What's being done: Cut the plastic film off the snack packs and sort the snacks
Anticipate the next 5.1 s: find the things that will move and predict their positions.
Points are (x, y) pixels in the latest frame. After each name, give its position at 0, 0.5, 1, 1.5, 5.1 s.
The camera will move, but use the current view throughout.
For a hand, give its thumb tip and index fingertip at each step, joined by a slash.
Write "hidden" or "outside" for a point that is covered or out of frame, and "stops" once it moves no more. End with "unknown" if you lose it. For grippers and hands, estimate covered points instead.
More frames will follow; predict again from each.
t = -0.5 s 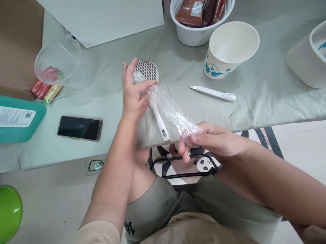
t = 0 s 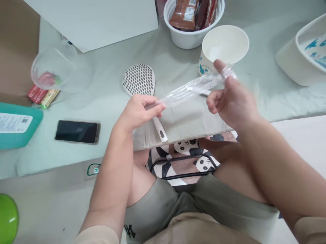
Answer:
clear plastic film: (193, 88) (176, 130) (181, 116) (180, 112) (195, 99)
left hand: (168, 107)/(162, 116) (170, 115)/(172, 134) (173, 96)/(169, 124) (183, 116)/(177, 122) (167, 95)/(173, 91)
right hand: (226, 72)/(208, 65) (176, 131)/(170, 142) (187, 139)/(162, 131) (189, 126)/(187, 132) (195, 100)/(178, 105)

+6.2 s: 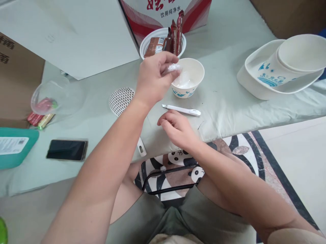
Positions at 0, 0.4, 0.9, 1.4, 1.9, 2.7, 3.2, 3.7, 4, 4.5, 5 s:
clear plastic film: (173, 68) (181, 82) stops
clear plastic bowl: (55, 100) (55, 100) (55, 100) (55, 100) (55, 100) (61, 88) (159, 67) outside outside hidden hidden
white slotted strainer spoon: (124, 107) (124, 107) (124, 107) (124, 107) (124, 117) (125, 111) (125, 111) (125, 111) (125, 111) (125, 111) (112, 112)
left hand: (181, 76)/(178, 64) (186, 70)/(189, 58) (138, 89)/(137, 97) (122, 114)/(122, 111) (85, 120)/(78, 119) (59, 129)/(53, 136) (87, 120)/(79, 119) (96, 118)/(86, 114) (93, 120)/(84, 116) (83, 121)/(73, 125) (51, 134)/(43, 141)
right hand: (161, 121)/(158, 128) (158, 121)/(155, 130) (152, 126)/(151, 131) (136, 144)/(135, 140) (135, 140)/(137, 138) (82, 107)/(88, 105) unknown

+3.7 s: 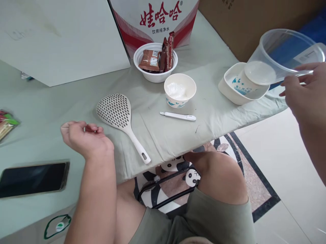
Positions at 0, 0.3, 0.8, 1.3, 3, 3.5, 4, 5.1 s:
white slotted strainer spoon: (120, 119) (120, 119) (120, 119) (105, 122) (40, 115) (79, 113) (119, 111) (117, 105)
blue and brown snack pack: (27, 77) (27, 77) (27, 77) (27, 77) (27, 77) (27, 77) (81, 120) (152, 120)
clear plastic film: hidden hidden hidden outside outside outside (60, 127) (137, 125)
small film-wrapped yellow snack pack: (9, 62) (9, 62) (9, 62) (9, 62) (5, 117) (42, 122) stops
left hand: (91, 131)/(77, 127) (87, 133)/(74, 130) (68, 137)/(55, 143) (13, 160)/outside outside (15, 158)/outside (91, 133)/(84, 127) (130, 125)/(120, 117)
right hand: (285, 82)/(292, 72) (287, 92)/(312, 67) (152, 147)/(152, 142) (115, 148)/(118, 132) (59, 139)/(61, 127) unknown

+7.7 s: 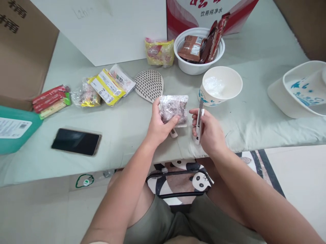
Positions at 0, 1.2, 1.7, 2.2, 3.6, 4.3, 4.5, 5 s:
white utility knife: (199, 122) (185, 133) (180, 136) (173, 140) (217, 126) stops
blue and brown snack pack: (174, 110) (175, 110) (168, 110) (157, 105) (174, 109) (177, 113) (183, 121) (182, 122)
clear plastic film: (174, 110) (175, 109) (168, 109) (157, 105) (175, 113) (178, 121) (183, 129) (180, 131)
left hand: (181, 115)/(162, 95) (174, 119)/(176, 118) (168, 115)/(170, 118) (158, 108)/(157, 110) (170, 107)/(167, 106) (184, 134)/(176, 100) (184, 139)/(184, 104) (181, 140)/(188, 109)
right hand: (195, 115)/(190, 113) (181, 115)/(180, 131) (171, 121)/(176, 139) (166, 131)/(170, 147) (186, 131)/(180, 134) (190, 127)/(189, 124) (182, 130)/(183, 124) (186, 126)/(191, 129)

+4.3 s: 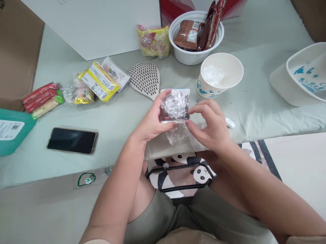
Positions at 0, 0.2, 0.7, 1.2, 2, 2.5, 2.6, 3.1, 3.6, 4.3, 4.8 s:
blue and brown snack pack: (175, 105) (182, 114) (180, 115) (176, 118) (183, 112) (183, 113) (181, 114) (182, 119) (185, 120) (185, 112) (181, 116)
clear plastic film: (176, 114) (181, 122) (179, 124) (177, 121) (187, 105) (182, 111) (176, 117) (164, 123) (165, 122) (152, 104) (126, 109)
left hand: (182, 127)/(173, 91) (183, 133)/(182, 95) (180, 134)/(186, 100) (167, 127)/(174, 104) (176, 124)/(169, 104) (168, 110)/(167, 117) (152, 99)/(152, 110) (159, 106)/(155, 100) (152, 93)/(153, 108) (144, 92)/(150, 102) (97, 86)/(107, 98)
right hand: (188, 120)/(188, 116) (181, 123)/(181, 117) (184, 119)/(189, 122) (191, 115)/(198, 121) (185, 114)/(184, 104) (185, 110)/(186, 104) (185, 109)/(186, 104) (186, 114)/(187, 109) (188, 113)/(187, 111) (198, 100)/(175, 108) (183, 113)/(178, 112)

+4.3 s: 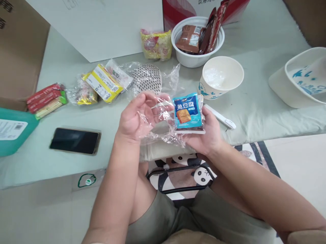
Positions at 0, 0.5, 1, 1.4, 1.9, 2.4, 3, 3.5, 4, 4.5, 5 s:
blue and brown snack pack: (188, 113) (184, 116) (192, 54) (186, 31) (194, 31) stops
clear plastic film: (155, 105) (131, 109) (132, 109) (133, 106) (133, 114) (154, 140) (176, 117) (168, 104) (165, 108) (157, 107) (151, 118)
left hand: (149, 93)/(154, 102) (104, 87)/(113, 99) (107, 87)/(111, 95) (109, 84)/(113, 94) (114, 88)/(119, 102) (147, 118)/(152, 131) (150, 98)/(152, 105) (135, 85)/(136, 92) (134, 86)/(133, 96) (119, 90)/(122, 95) (117, 93)/(118, 95)
right hand: (200, 101)/(177, 108) (185, 114)/(181, 113) (194, 68)/(195, 65) (194, 30)/(189, 21) (200, 53)/(191, 38) (172, 128)/(171, 120) (226, 95)/(214, 107) (185, 125)/(197, 99) (196, 111)/(201, 99) (185, 119)/(189, 102) (190, 155)/(179, 153)

